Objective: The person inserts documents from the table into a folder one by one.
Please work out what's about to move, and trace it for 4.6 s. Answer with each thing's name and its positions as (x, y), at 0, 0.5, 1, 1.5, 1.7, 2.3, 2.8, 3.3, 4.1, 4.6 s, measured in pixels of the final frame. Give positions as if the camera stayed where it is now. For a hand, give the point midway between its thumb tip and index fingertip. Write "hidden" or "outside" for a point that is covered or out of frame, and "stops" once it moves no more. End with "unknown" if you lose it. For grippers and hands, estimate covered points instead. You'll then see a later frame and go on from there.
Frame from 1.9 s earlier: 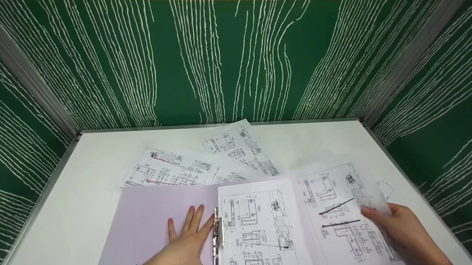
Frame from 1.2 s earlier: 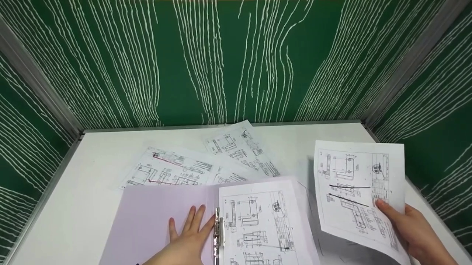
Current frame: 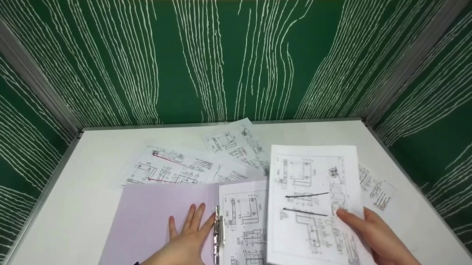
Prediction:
technical drawing sheet with black marker lines: (314, 206) (288, 226) (271, 235) (266, 237) (265, 237) (263, 239) stops
right hand: (346, 203) (322, 223) (305, 233) (299, 235) (298, 235) (296, 236) (306, 233) (321, 241) (305, 228) (276, 219)

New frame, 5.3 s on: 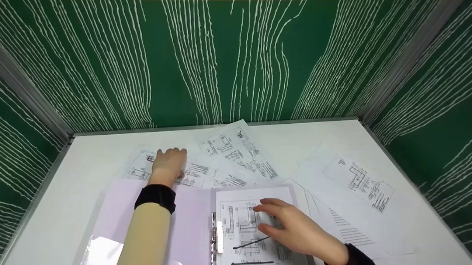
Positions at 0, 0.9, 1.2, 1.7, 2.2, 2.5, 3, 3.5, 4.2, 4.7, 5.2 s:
technical drawing sheet with lengthwise red lines: (162, 175) (164, 172) (168, 166) (175, 146) (186, 132) (180, 126) (206, 150) (243, 182) (262, 205) (274, 236) (270, 247)
left hand: (192, 164) (193, 159) (189, 148) (186, 116) (177, 105) (164, 100) (191, 125) (224, 149) (234, 177) (219, 227) (222, 246)
right hand: (265, 217) (264, 217) (265, 214) (268, 207) (269, 209) (269, 210) (269, 201) (280, 183) (289, 198) (306, 233) (300, 245)

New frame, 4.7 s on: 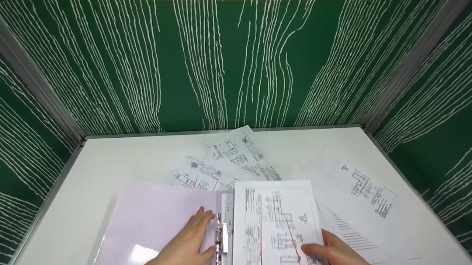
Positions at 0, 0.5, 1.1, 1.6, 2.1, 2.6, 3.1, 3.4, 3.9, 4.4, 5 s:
technical drawing sheet with lengthwise red lines: (277, 237) (274, 247) (267, 248) stops
left hand: (224, 228) (227, 247) (226, 249) unknown
right hand: (308, 235) (302, 247) (299, 243) (298, 240) (297, 238) (316, 225) (340, 201) (370, 180) (378, 184) (384, 187) (391, 190)

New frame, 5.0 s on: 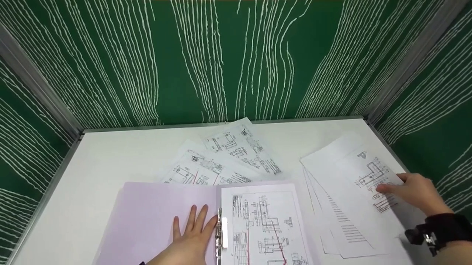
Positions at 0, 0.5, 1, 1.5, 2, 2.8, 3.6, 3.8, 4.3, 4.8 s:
mostly blank sheet with small technical drawing: (357, 184) (359, 174) (349, 173) (321, 195) (295, 220) (275, 236) (268, 240) (267, 240) (267, 240) (263, 236)
right hand: (392, 182) (396, 178) (376, 183) (350, 201) (329, 224) (307, 244) (301, 252) (301, 251) (311, 239) (325, 228)

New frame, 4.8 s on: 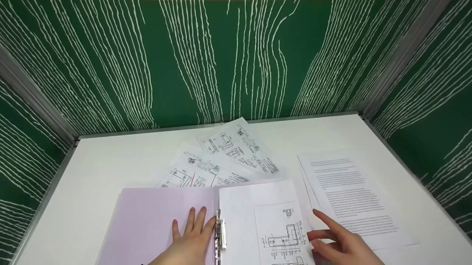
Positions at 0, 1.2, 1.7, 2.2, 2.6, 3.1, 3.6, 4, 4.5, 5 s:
technical drawing sheet with crosswise red lines: (203, 179) (203, 179) (203, 179) (203, 179) (223, 170) (220, 166) (207, 160) (201, 147) (199, 140) (193, 137)
left hand: (228, 244) (228, 218) (223, 181) (221, 163) (221, 162) (215, 159) (201, 145) (185, 136) (180, 129) (170, 126)
right hand: (322, 224) (291, 227) (271, 230) (266, 227) stops

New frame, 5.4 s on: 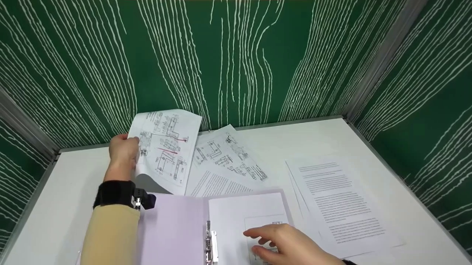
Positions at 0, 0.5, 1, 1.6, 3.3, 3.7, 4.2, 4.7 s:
technical drawing sheet with crosswise red lines: (166, 149) (154, 141) (198, 160) (250, 191) (266, 247) (260, 248) (254, 246) (253, 245)
left hand: (142, 135) (134, 140) (178, 153) (228, 174) (213, 246) (212, 249) unknown
right hand: (257, 241) (257, 242) (267, 209) (282, 188) (297, 251) (290, 251) (286, 248) (285, 247)

